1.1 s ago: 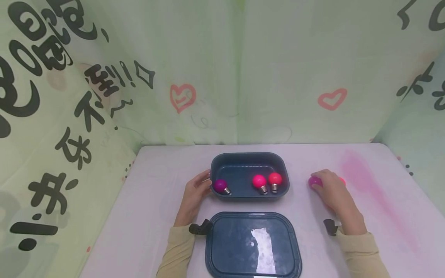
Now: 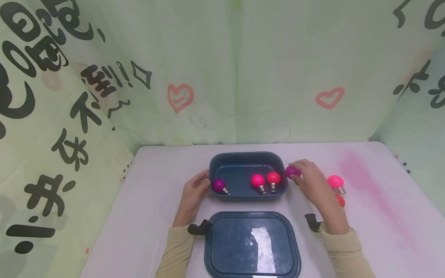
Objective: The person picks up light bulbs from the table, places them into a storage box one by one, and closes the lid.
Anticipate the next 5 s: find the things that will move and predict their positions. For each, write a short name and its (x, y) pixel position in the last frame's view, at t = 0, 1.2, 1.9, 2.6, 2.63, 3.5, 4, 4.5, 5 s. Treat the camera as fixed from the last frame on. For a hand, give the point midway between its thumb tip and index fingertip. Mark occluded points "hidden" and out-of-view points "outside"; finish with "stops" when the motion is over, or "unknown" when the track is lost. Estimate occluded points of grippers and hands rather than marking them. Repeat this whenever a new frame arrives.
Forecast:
purple light bulb: (293, 172) (272, 170) (255, 174) (251, 176) (251, 176) (246, 179) (245, 179) (242, 191) (242, 191)
right hand: (295, 172) (275, 169) (259, 173) (255, 175) (255, 175) (250, 178) (248, 178) (251, 177) (259, 177)

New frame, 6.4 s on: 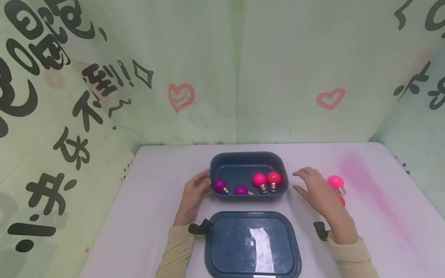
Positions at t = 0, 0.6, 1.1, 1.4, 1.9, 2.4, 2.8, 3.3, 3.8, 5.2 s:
red light bulb: (341, 201) (341, 201) (341, 201) (341, 201) (341, 201) (341, 201) (333, 200) (322, 192) (309, 185) (276, 174)
right hand: (298, 181) (311, 185) (320, 189) (324, 192) (327, 196) (330, 199) (331, 201) (318, 192) (305, 185) (275, 173)

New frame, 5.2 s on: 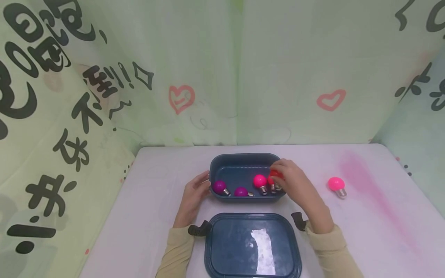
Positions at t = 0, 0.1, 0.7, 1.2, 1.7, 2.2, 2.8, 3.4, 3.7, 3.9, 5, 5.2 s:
red light bulb: (276, 176) (273, 176) (259, 178) (249, 180) stops
right hand: (276, 175) (273, 174) (258, 175) (250, 179) (246, 181) (245, 181) (256, 179) (274, 179) (285, 179) (290, 179) (324, 179) (329, 179)

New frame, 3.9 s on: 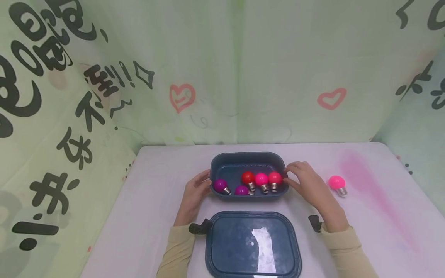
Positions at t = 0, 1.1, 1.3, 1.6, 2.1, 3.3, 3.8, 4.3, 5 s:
pink light bulb: (337, 185) (337, 185) (337, 185) (337, 185) (336, 182) (311, 171) (295, 169) (281, 166) (270, 165)
right hand: (291, 176) (324, 175) (329, 176) (336, 177) (337, 180) (312, 172) (298, 169) (285, 166) (273, 165)

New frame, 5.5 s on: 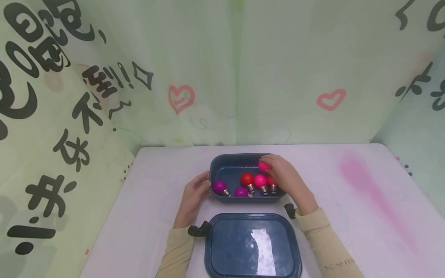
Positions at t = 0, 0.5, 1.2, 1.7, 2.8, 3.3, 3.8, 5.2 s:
left hand: (217, 176) (217, 176) (217, 176) (217, 176) (213, 177) (213, 180) (211, 189) (214, 215)
right hand: (268, 166) (266, 166) (265, 167) (264, 167) (270, 171) (280, 178) (289, 186) (291, 217)

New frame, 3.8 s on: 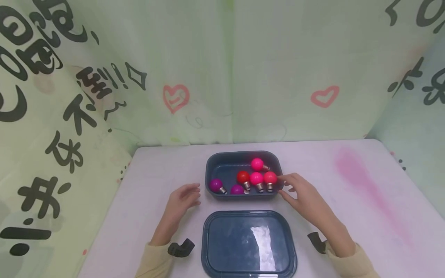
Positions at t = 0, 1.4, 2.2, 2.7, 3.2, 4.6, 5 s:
dark blue box lid: (248, 244) (248, 244) (249, 244) (249, 243) (248, 240) (250, 228) (250, 226)
left hand: (206, 189) (209, 215) (211, 223) (212, 223) (211, 219) (210, 210) (209, 207)
right hand: (284, 186) (286, 216) (289, 222) (291, 220) (292, 217) (295, 210) (295, 210)

